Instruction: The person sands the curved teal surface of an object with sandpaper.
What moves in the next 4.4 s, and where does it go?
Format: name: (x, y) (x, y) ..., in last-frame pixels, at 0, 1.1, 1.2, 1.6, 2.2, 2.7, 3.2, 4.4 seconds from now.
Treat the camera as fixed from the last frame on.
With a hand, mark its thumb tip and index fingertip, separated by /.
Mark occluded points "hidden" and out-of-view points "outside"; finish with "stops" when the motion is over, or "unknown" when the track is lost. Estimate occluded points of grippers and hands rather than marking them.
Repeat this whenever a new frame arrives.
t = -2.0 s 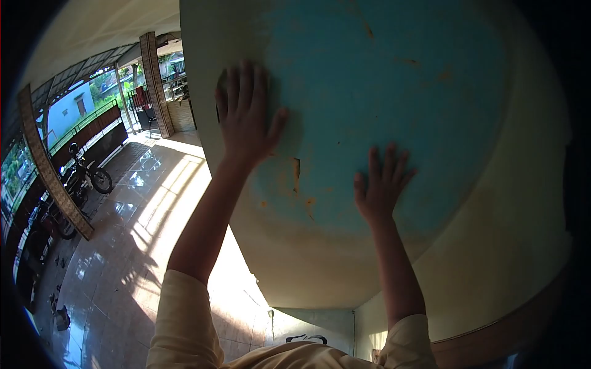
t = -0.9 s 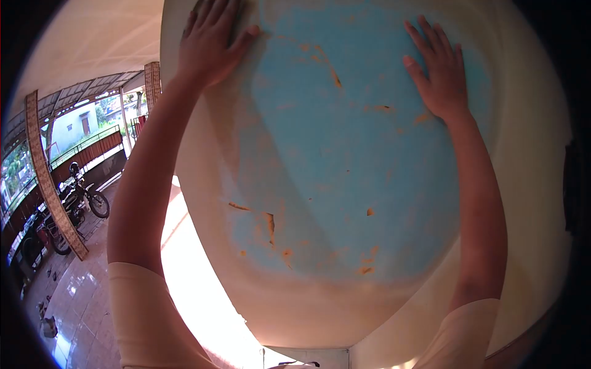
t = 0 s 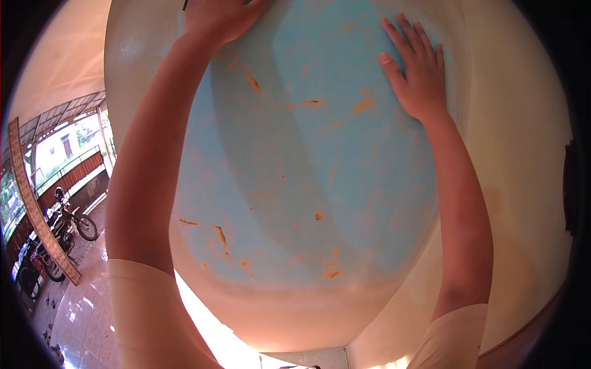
left hand: outside (276, 10)/outside (278, 16)/outside (292, 40)/outside (317, 17)/outside (341, 39)/outside (347, 50)/outside (224, 9)/outside

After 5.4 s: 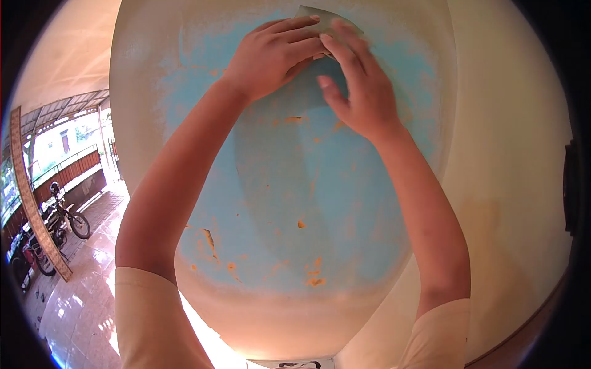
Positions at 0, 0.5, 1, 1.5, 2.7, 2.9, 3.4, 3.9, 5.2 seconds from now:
left hand: (309, 52)/(326, 48) (217, 29)/outside unknown
right hand: (322, 73)/(329, 34) (324, 11)/outside unknown

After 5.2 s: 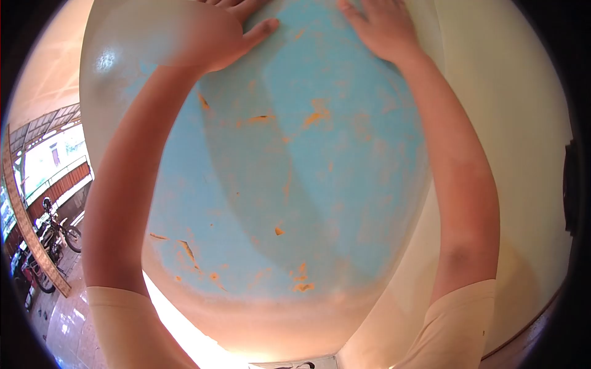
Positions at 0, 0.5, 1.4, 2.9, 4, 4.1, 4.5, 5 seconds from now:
folded gray-green sandpaper: hidden hidden hidden hidden (135, 172) (130, 121) (143, 207) (183, 247)
right hand: (345, 3)/outside (288, 2)/outside (139, 29)/outside (136, 111)/(132, 63) (144, 213)/(124, 179) (133, 159)/(120, 119) (154, 241)/(131, 214) (180, 278)/(164, 252)

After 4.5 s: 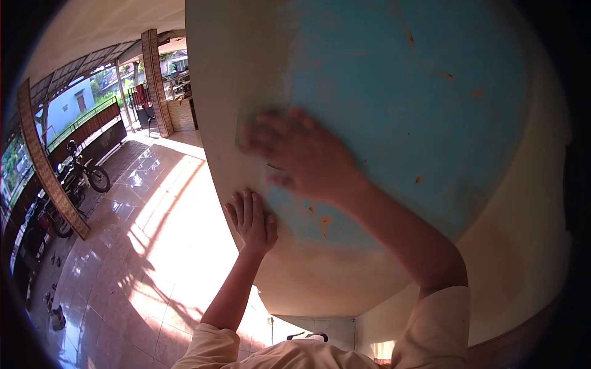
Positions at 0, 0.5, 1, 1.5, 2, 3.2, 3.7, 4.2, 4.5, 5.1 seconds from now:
folded gray-green sandpaper: (266, 131) (294, 185) (371, 183) (379, 192) (339, 202) (450, 190) (401, 239) (390, 259) (434, 201) (434, 204)
left hand: (268, 215)/(250, 192) (267, 218)/(251, 194) (271, 222)/(250, 201) (273, 228)/(255, 207) (273, 235)/(261, 216) (365, 236)/(364, 212) (369, 236)/(370, 217) (370, 236)/(368, 216) unknown
right hand: (269, 174)/(247, 138) (280, 221)/(273, 189) (323, 209)/(346, 180) (335, 215)/(356, 187) (299, 230)/(317, 199) (414, 206)/(435, 185) (375, 255)/(386, 237) (370, 269)/(377, 257) (405, 225)/(419, 204) (403, 229)/(422, 206)

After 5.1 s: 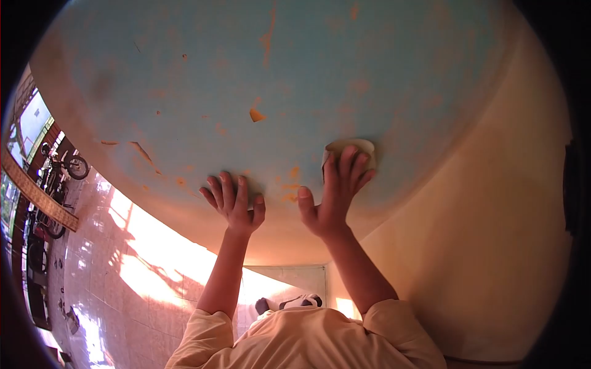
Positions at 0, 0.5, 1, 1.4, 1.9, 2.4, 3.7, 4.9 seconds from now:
folded gray-green sandpaper: (349, 157) (307, 193) (284, 206) (274, 222) (274, 227) (261, 79) (327, 164) (415, 142)
left hand: (257, 196)/(239, 174) (253, 208)/(238, 189) (239, 217)/(222, 196) (239, 222)/(223, 198) (240, 233)/(225, 208) (179, 124)/(153, 80) (262, 30)/outside (333, 81)/(371, 29)
right hand: (297, 192)/(330, 159) (273, 215)/(284, 191) (257, 227)/(260, 206) (256, 241)/(253, 222) (255, 242)/(254, 225) (233, 140)/(221, 91) (284, 188)/(301, 159) (360, 157)/(394, 128)

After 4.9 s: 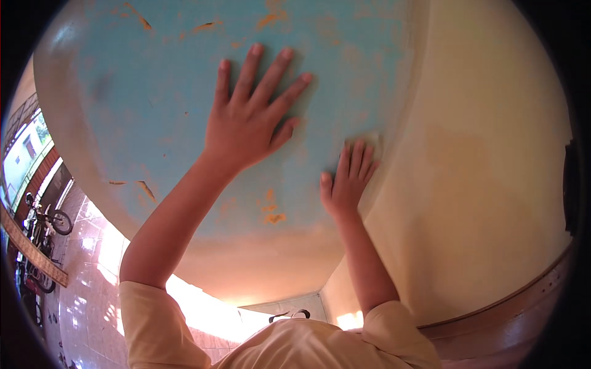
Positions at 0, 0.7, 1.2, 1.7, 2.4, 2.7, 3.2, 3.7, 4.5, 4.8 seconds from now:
folded gray-green sandpaper: (363, 150) outside hidden hidden outside outside outside hidden hidden hidden
left hand: (290, 118)/(309, 77) (320, 4)/outside unknown
right hand: (322, 173)/(345, 144) outside unknown

